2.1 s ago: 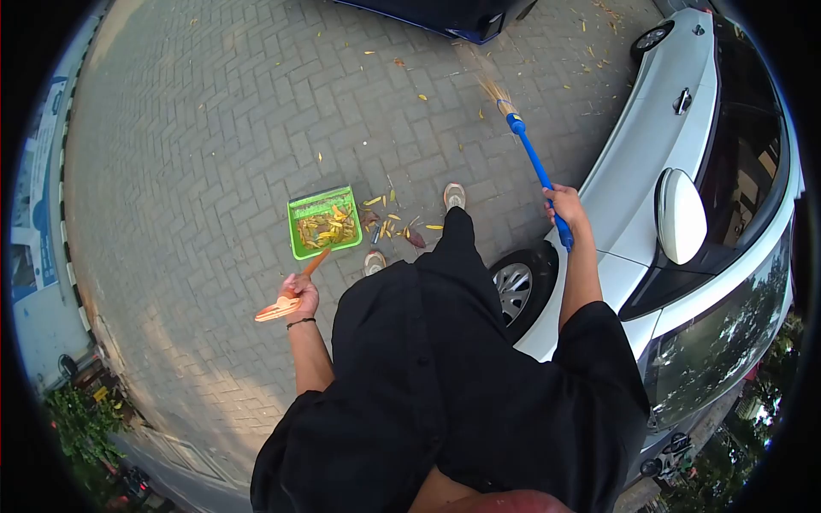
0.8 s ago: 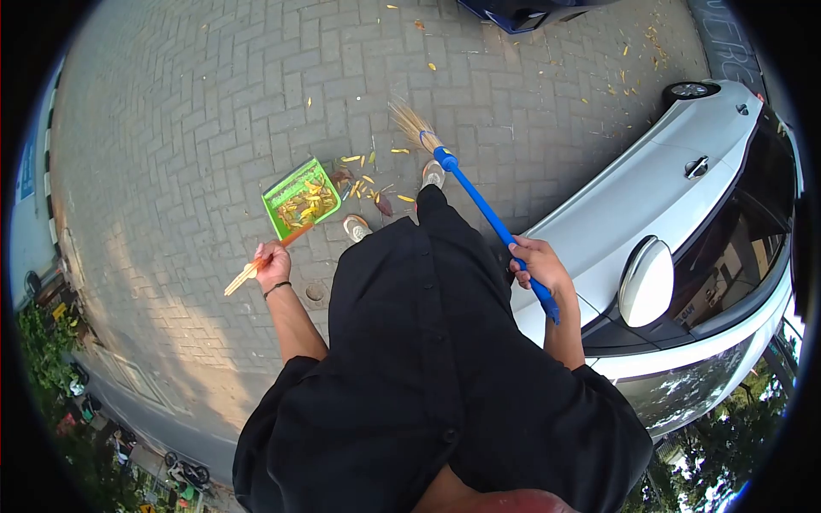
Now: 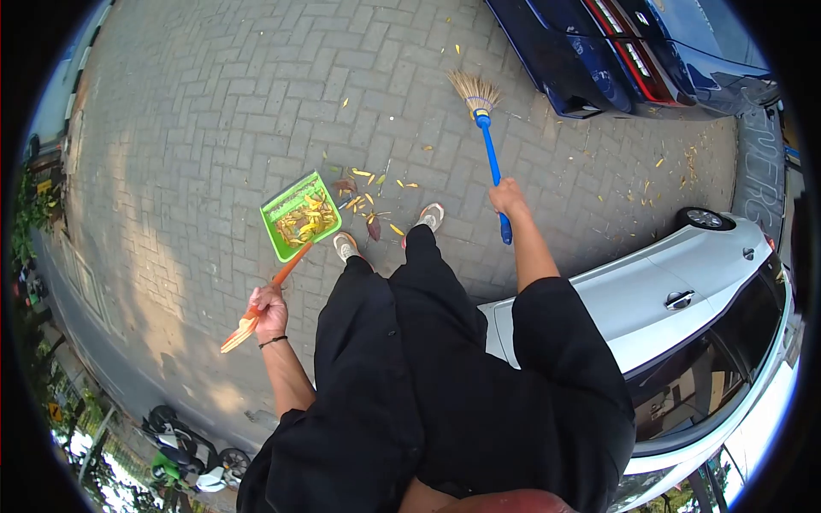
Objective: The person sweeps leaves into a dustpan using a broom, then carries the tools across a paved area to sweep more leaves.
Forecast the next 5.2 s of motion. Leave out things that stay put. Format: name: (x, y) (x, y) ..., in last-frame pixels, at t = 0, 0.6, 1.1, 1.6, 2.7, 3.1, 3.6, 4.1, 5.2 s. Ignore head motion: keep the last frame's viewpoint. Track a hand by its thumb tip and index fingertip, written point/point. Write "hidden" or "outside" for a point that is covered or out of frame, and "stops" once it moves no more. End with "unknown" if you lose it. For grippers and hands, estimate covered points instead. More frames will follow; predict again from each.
blue-handled straw broom: (488, 139) (421, 141) outside (465, 59) (475, 24) (457, 30) (352, 187) (361, 163) (331, 182)
green dustpan with orange handle: (301, 218) (271, 191) (273, 122) (293, 134) (307, 126) (316, 141) (227, 180) (200, 223) (227, 284)
left hand: (256, 287)/(259, 289) (234, 245)/(235, 248) (244, 226)/(258, 210) (252, 198)/(255, 201) (273, 202)/(279, 199) (267, 220)/(272, 224) (204, 236)/(207, 239) (198, 276)/(199, 279) (211, 346)/(219, 337)
right hand: (499, 192)/(500, 194) (459, 225)/(458, 223) outside/(448, 5) (498, 106)/(497, 106) (541, 57)/(536, 63) (478, 64)/(484, 72) (384, 249)/(392, 253) (389, 211)/(397, 223) (355, 225)/(360, 215)

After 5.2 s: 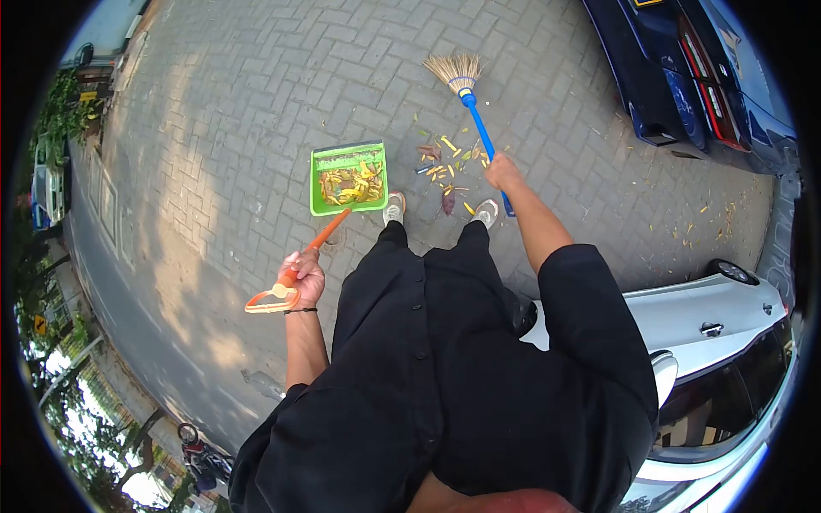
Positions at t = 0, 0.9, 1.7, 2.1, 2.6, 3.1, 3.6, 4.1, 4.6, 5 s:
blue-handled straw broom: (477, 122) (391, 175) (348, 221) (268, 198) (320, 225) (390, 233) (497, 206) (426, 220) (422, 208) (369, 205)
green dustpan with orange handle: (349, 181) (294, 183) (260, 269) (246, 263) (217, 214) (261, 149) (352, 163) (344, 171) (324, 151) (331, 142)
left hand: (295, 253)/(309, 245) (249, 226)/(250, 231) (236, 300)/(237, 306) (224, 294)/(225, 300) (212, 226)/(211, 230) (245, 172)/(244, 176) (304, 188)/(300, 189) (320, 184)/(316, 185) (310, 173)/(308, 174) (320, 167)/(319, 164)
right hand: (492, 168)/(495, 162) (416, 250)/(427, 246) (388, 286)/(398, 295) (295, 225)/(309, 235) (339, 301)/(356, 316) (368, 309)/(368, 315) (483, 234)/(487, 240) (409, 257)/(428, 250) (399, 254)/(418, 252) (345, 252)/(368, 244)

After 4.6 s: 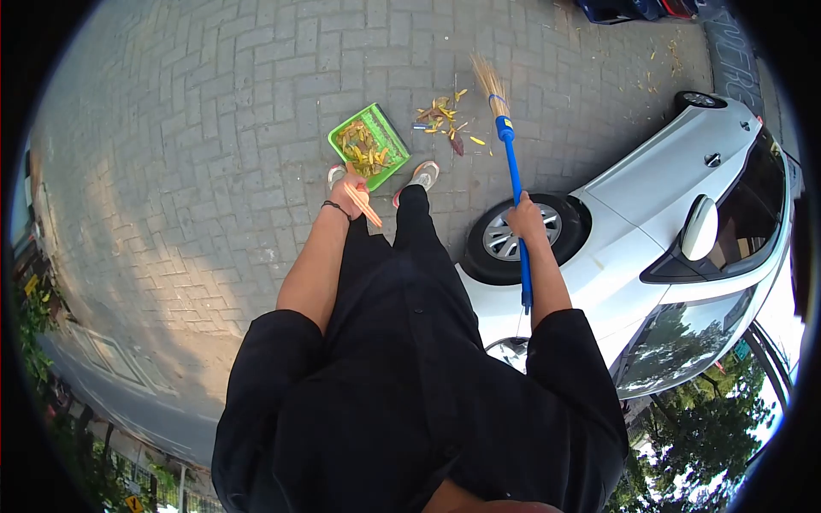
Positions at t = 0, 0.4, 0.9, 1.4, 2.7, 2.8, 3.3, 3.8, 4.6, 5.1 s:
blue-handled straw broom: (511, 156) (455, 178) (522, 177) (444, 196) (442, 198) (451, 196) (415, 205) (371, 195) (359, 121) (301, 213)
green dustpan with orange handle: (368, 146) (365, 135) (367, 135) (367, 138) (311, 143) (308, 144) (311, 142) (304, 144) (263, 168) (249, 185)
left hand: (365, 178)/(362, 181) (368, 167)/(363, 164) (350, 161)/(351, 164) (344, 163)/(338, 164) (292, 152)/(289, 157) (290, 154)/(287, 158) (287, 157)/(282, 163) (274, 162)/(270, 168) (238, 210)/(240, 214) (232, 217)/(235, 220)
right hand: (514, 208)/(526, 198) (461, 234)/(475, 215) (522, 224)/(531, 215) (452, 247)/(461, 235) (446, 252)/(452, 249) (450, 245)/(459, 241) (430, 267)/(430, 257) (387, 241)/(397, 228) (365, 157)/(377, 151) (346, 259)/(351, 231)

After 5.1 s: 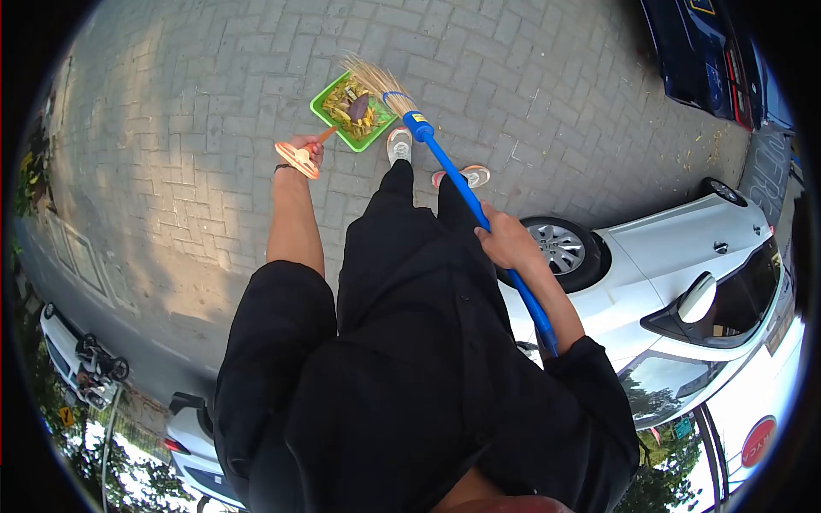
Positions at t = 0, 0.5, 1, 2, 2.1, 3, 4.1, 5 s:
blue-handled straw broom: (445, 164) (429, 168) (411, 121) (475, 108) (492, 95) hidden hidden hidden
green dustpan with orange handle: (353, 110) (343, 130) (329, 142) (310, 133) (307, 115) hidden hidden hidden
left hand: (318, 136)/(319, 141) (309, 163)/(307, 172) (307, 187)/(308, 195) (316, 161)/(312, 167) (310, 139)/(308, 146) unknown
right hand: (484, 228)/(491, 203) (459, 219)/(462, 196) (444, 170)/(448, 144) (501, 156)/(510, 165) (503, 137)/(510, 144) unknown

